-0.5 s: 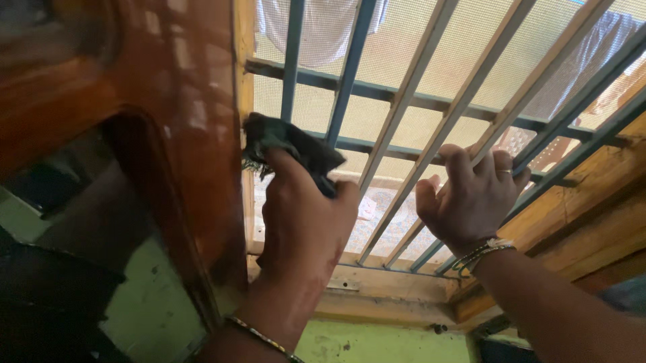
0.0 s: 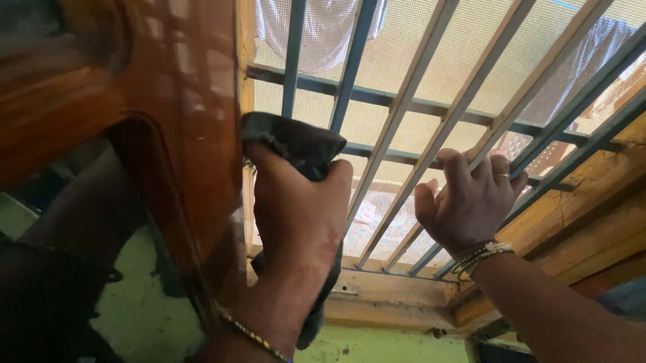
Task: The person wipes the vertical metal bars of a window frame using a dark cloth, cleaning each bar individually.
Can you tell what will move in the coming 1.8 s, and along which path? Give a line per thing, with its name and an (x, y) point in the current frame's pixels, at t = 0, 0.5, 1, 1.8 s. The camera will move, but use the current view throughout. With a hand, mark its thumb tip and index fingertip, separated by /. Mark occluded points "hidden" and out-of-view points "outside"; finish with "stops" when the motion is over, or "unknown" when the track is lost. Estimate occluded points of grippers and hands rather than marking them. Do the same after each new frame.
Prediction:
dark cloth: (296, 144) (297, 140) (300, 147) (328, 91)
left hand: (338, 163)/(284, 140) (340, 156)/(290, 140) (341, 170)/(303, 150) (367, 144)/(319, 105)

